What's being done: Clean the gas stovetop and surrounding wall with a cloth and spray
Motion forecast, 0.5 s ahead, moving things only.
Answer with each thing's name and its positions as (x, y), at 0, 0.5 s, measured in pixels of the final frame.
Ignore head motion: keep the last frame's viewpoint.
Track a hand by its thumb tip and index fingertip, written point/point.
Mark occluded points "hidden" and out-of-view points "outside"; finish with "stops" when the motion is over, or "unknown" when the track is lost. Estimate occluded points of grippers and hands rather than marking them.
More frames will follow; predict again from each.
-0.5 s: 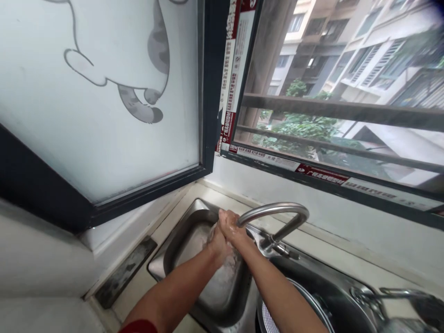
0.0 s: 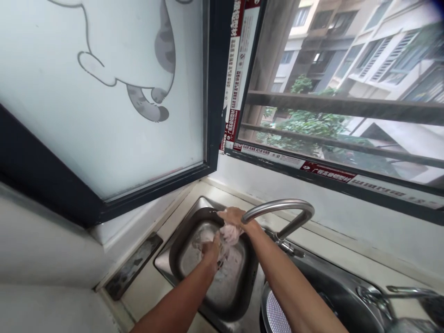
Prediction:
pink cloth: (230, 234) (237, 240)
right hand: (214, 214)/(222, 219) (251, 229)/(246, 233)

